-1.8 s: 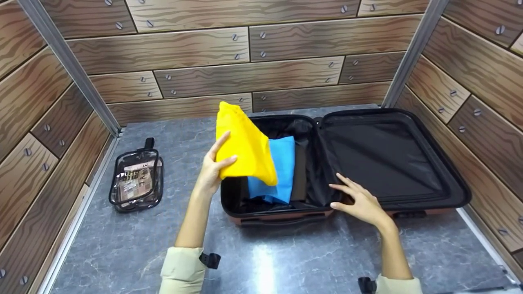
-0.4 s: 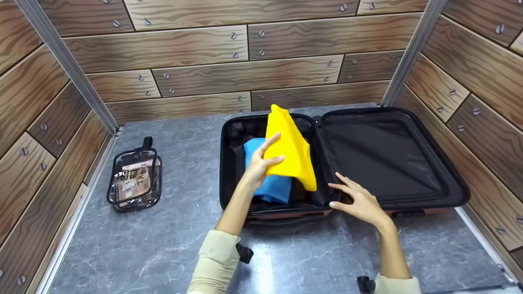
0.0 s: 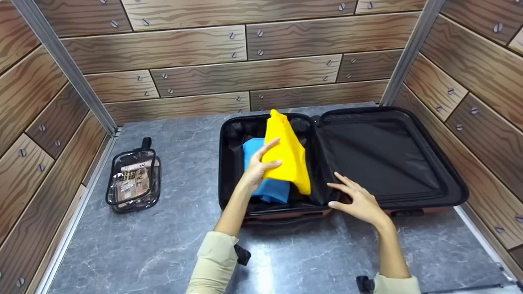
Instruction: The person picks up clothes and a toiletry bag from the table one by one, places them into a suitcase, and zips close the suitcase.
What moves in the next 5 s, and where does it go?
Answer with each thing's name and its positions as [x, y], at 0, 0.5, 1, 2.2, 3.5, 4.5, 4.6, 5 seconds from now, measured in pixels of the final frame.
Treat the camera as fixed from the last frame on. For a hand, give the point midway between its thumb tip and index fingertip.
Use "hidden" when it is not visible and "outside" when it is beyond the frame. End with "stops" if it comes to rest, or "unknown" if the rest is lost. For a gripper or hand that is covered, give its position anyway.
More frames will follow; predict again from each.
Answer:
folded yellow garment: [286, 153] [275, 163] [272, 166] stops
left hand: [286, 153] [267, 162] [261, 169] [254, 168] [234, 157] [161, 172] [155, 175] [129, 186]

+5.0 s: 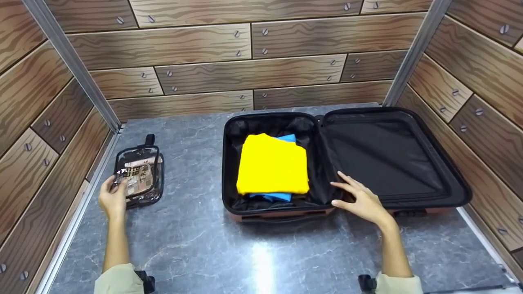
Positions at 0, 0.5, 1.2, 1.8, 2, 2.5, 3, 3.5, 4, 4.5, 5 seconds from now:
clear toiletry bag with black trim: [137, 176] [138, 176] [139, 176] [143, 178] [143, 178] [142, 177] [145, 176] [154, 169] [164, 163] [175, 160] [185, 158]
left hand: [132, 182] [131, 194] [135, 194] [148, 194] [147, 194] [145, 192] [145, 191] [152, 185] [160, 180] [170, 177] [177, 176]

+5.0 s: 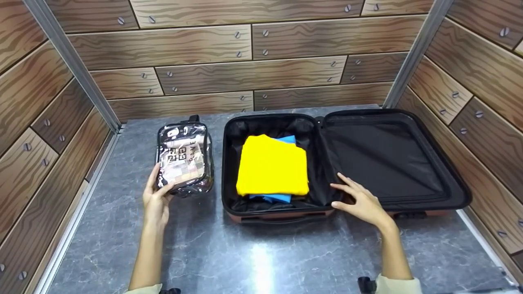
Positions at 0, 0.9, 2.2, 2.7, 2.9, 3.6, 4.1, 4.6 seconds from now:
clear toiletry bag with black trim: [185, 158] [212, 157] [245, 156] [257, 155] [263, 155] [273, 155] [274, 159] [272, 160]
left hand: [177, 177] [201, 175] [234, 170] [245, 168] [250, 167] [263, 166] [266, 170] [266, 171]

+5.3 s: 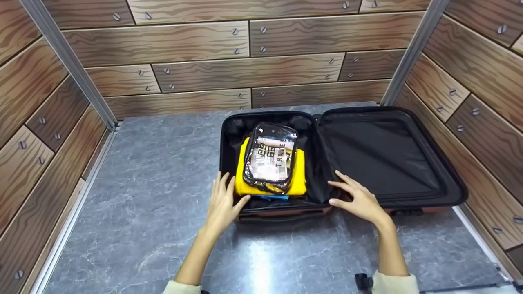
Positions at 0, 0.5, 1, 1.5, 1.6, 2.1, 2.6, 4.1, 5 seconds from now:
rose-gold hard-shell suitcase: [337, 163] [337, 163] [337, 163] [337, 163] [337, 163] [338, 163] [339, 163] [343, 157] [342, 148]

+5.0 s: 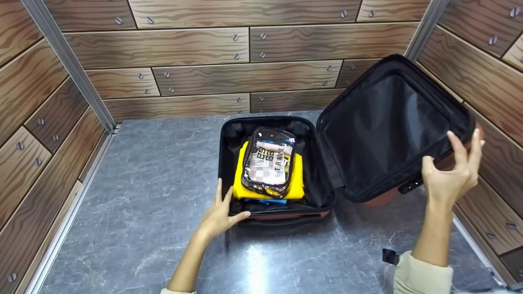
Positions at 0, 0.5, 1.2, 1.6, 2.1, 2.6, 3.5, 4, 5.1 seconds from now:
rose-gold hard-shell suitcase: [340, 153] [335, 149] [327, 145] [322, 144] [311, 142] [299, 142] [291, 145] [288, 150] [282, 158]
left hand: [249, 202] [249, 201] [249, 202] [249, 202] [249, 201] [249, 201] [244, 200] [239, 200] [239, 200]
right hand: [444, 149] [420, 140] [384, 139] [370, 140] [347, 148] [331, 150] [294, 164] [277, 180] [259, 210]

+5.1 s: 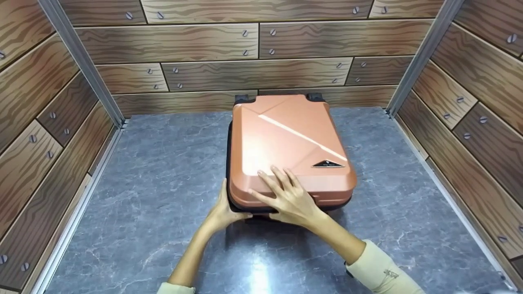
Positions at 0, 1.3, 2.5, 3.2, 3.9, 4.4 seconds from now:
left hand: [247, 197] [247, 197] [313, 200] [312, 200] [318, 198] [344, 185]
right hand: [267, 207] [266, 207] [368, 174] [355, 187] [353, 190] [353, 194]

